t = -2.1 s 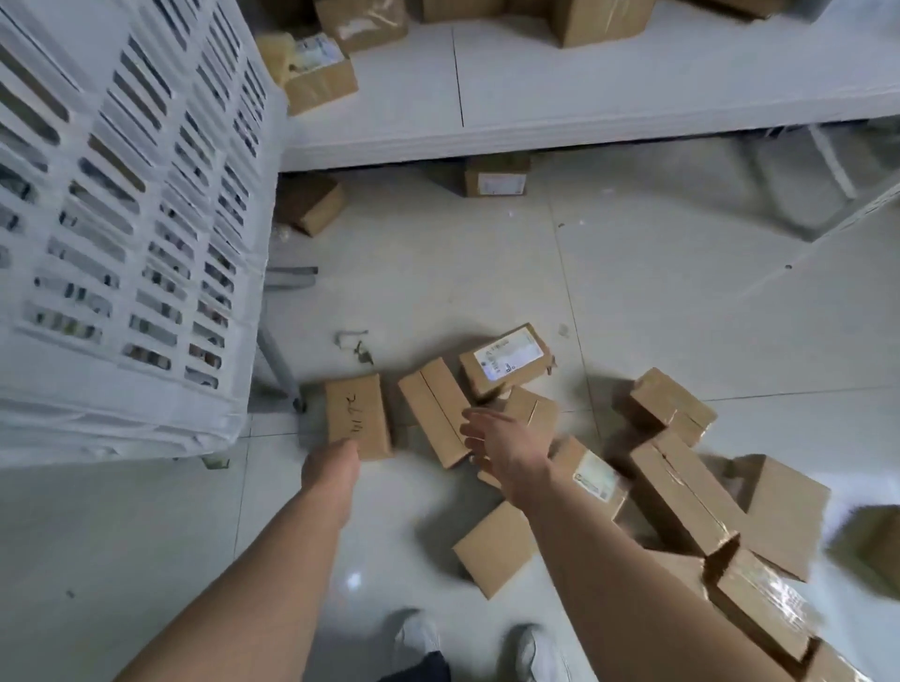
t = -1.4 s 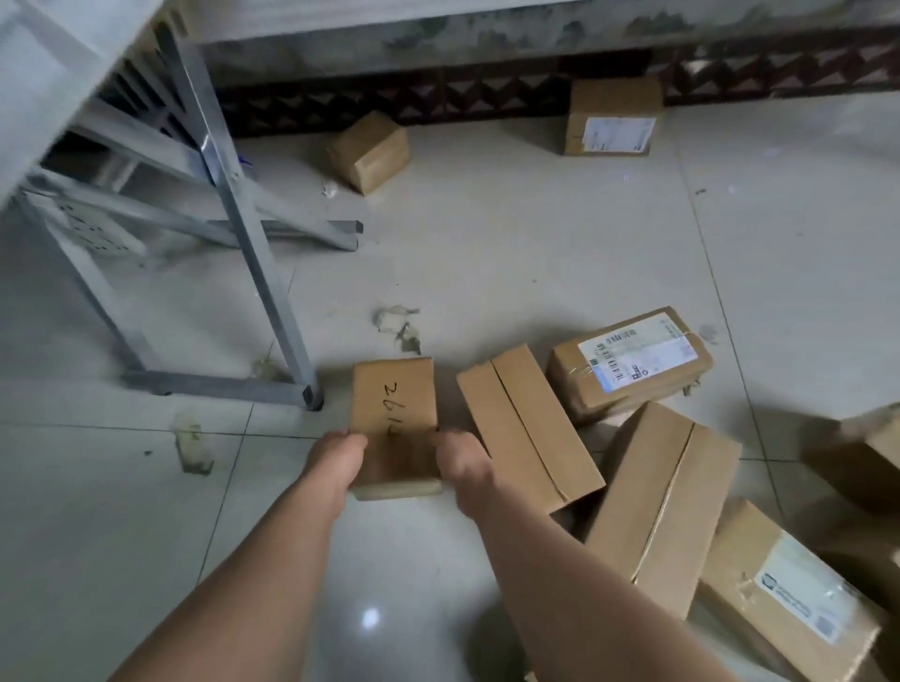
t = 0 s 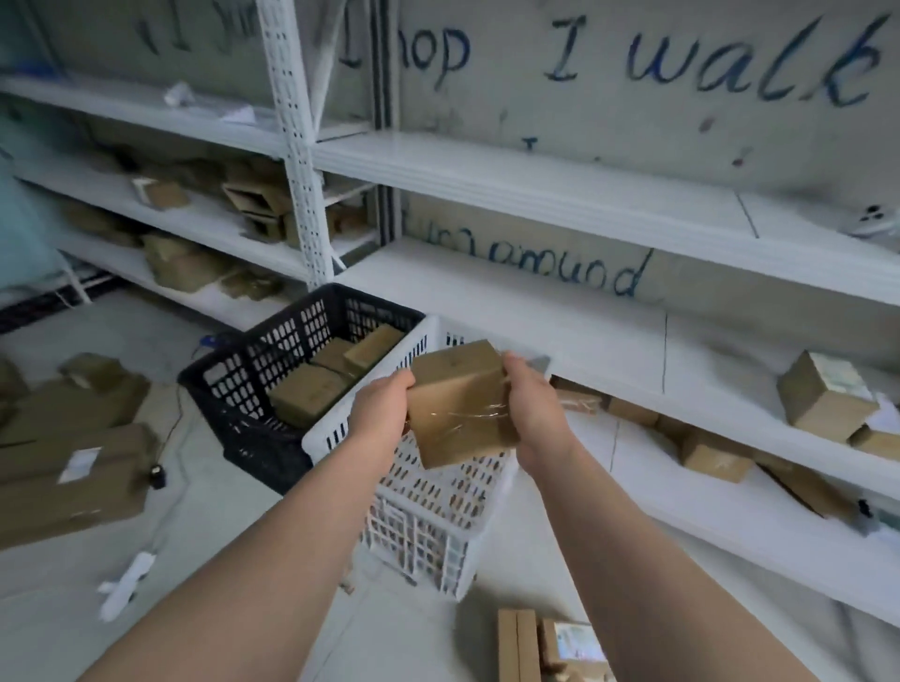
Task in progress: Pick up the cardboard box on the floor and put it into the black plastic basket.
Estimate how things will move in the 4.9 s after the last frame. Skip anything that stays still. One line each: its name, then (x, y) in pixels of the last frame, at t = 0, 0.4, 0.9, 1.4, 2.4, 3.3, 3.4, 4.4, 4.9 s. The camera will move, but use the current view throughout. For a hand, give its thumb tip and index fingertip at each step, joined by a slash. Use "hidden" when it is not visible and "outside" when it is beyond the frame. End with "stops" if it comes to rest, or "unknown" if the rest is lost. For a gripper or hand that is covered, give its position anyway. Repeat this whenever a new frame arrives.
cardboard box marked 2614: (460, 404) (269, 336) (273, 314) (304, 304) (297, 300) hidden hidden hidden hidden
left hand: (412, 376)/(414, 395) (231, 321)/(240, 323) (247, 318)/(264, 311) (287, 321)/(299, 315) (333, 309)/(343, 310) outside outside outside outside
right hand: (508, 349)/(490, 364) (318, 301)/(304, 316) (314, 315)/(305, 314) (336, 320)/(326, 321) (361, 331)/(365, 327) outside outside outside outside

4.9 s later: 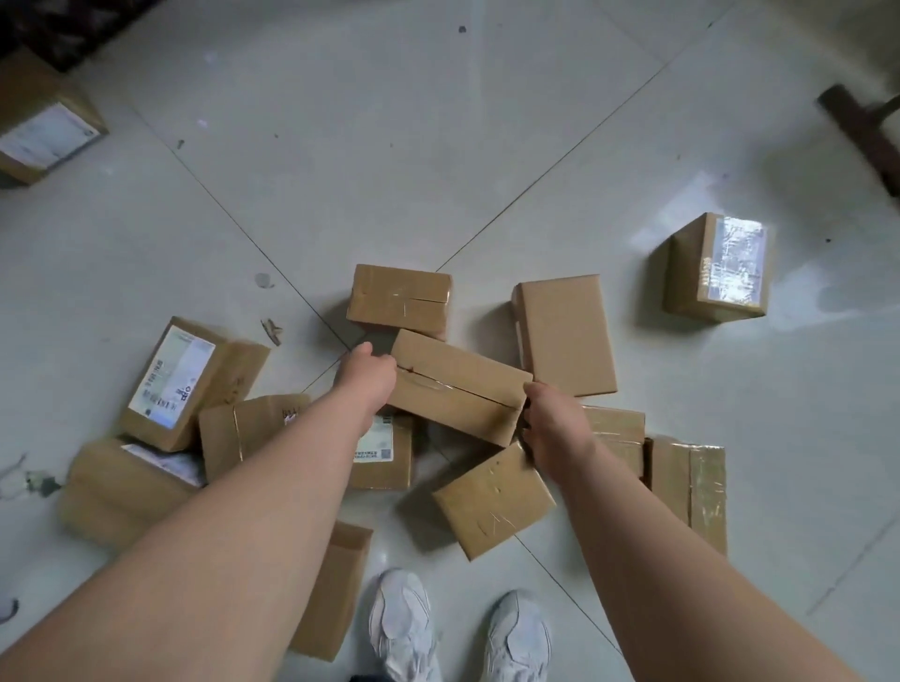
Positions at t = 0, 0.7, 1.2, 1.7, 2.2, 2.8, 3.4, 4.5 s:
large cardboard box with white shipping label: (457, 387) (444, 354) (422, 350) (405, 379) (426, 374) (426, 374) (426, 374) (413, 365)
plain cardboard box with taped seam: (565, 335) (565, 335) (565, 335) (565, 335) (565, 335) (563, 327) (567, 339) (552, 349)
left hand: (384, 358)/(368, 342) (366, 338)/(366, 357) (340, 317)/(353, 332) (337, 344)/(343, 331) (389, 308)/(385, 292) (539, 313)/(529, 317) (522, 287)/(554, 319) (361, 354)/(366, 356)
right hand: (526, 386)/(520, 381) (519, 358)/(499, 370) (505, 324)/(484, 328) (480, 336)/(455, 343) (555, 318)/(539, 302) (606, 329)/(594, 325) (634, 327)/(620, 306) (472, 344)/(465, 343)

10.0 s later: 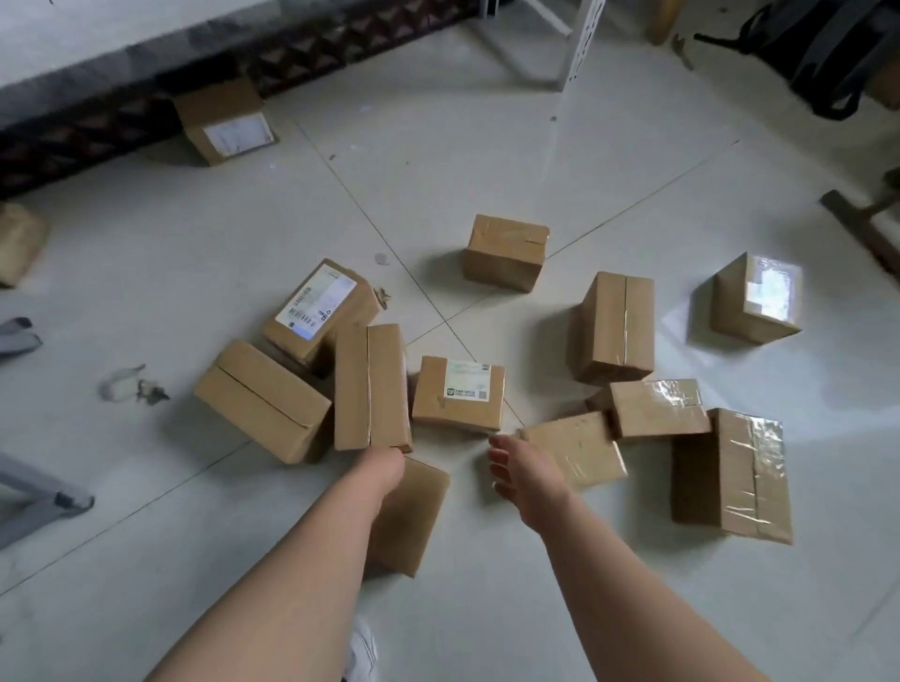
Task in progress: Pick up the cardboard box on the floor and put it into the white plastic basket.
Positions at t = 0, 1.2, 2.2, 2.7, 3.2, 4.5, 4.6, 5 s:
small cardboard box with yellow-and-white label: (408, 516) (492, 392) (463, 365) (505, 319) hidden hidden hidden hidden
small cardboard box with pale green label: (458, 392) (458, 392) (464, 409) (498, 394) (319, 187) hidden hidden hidden
left hand: (395, 453)/(389, 459) (431, 378)/(446, 385) (414, 360)/(442, 368) (433, 305)/(456, 337) unknown
right hand: (494, 442)/(487, 449) (583, 382)/(542, 381) (513, 370)/(484, 368) (573, 328)/(531, 337) unknown

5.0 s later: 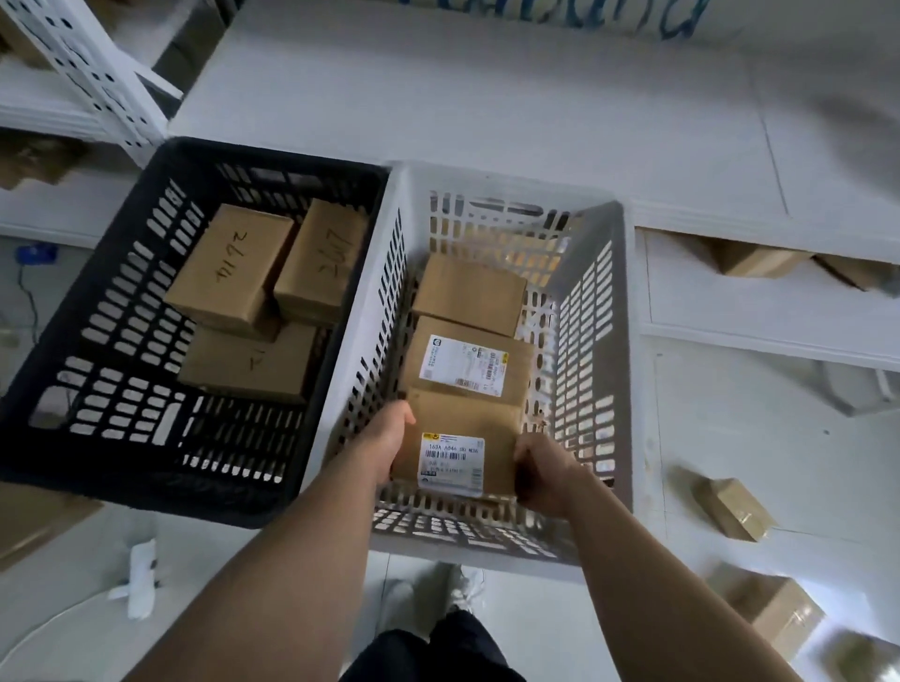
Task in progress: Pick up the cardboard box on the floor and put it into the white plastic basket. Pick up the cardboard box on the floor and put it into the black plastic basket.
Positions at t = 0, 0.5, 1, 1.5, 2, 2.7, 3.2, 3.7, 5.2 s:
glossy tape-covered cardboard box: (695, 657) (695, 657) (695, 657) (695, 657) (695, 657) (695, 657) (701, 660) (722, 645) outside
left hand: (419, 418)/(419, 435) (410, 400)/(413, 416) (537, 396)/(545, 397) outside outside outside (694, 640)/(695, 645) (708, 611)/(705, 624) (764, 643)/(770, 664)
right hand: (513, 475)/(497, 462) (519, 452)/(521, 451) (639, 468)/(624, 452) outside outside outside outside outside/(753, 681) outside

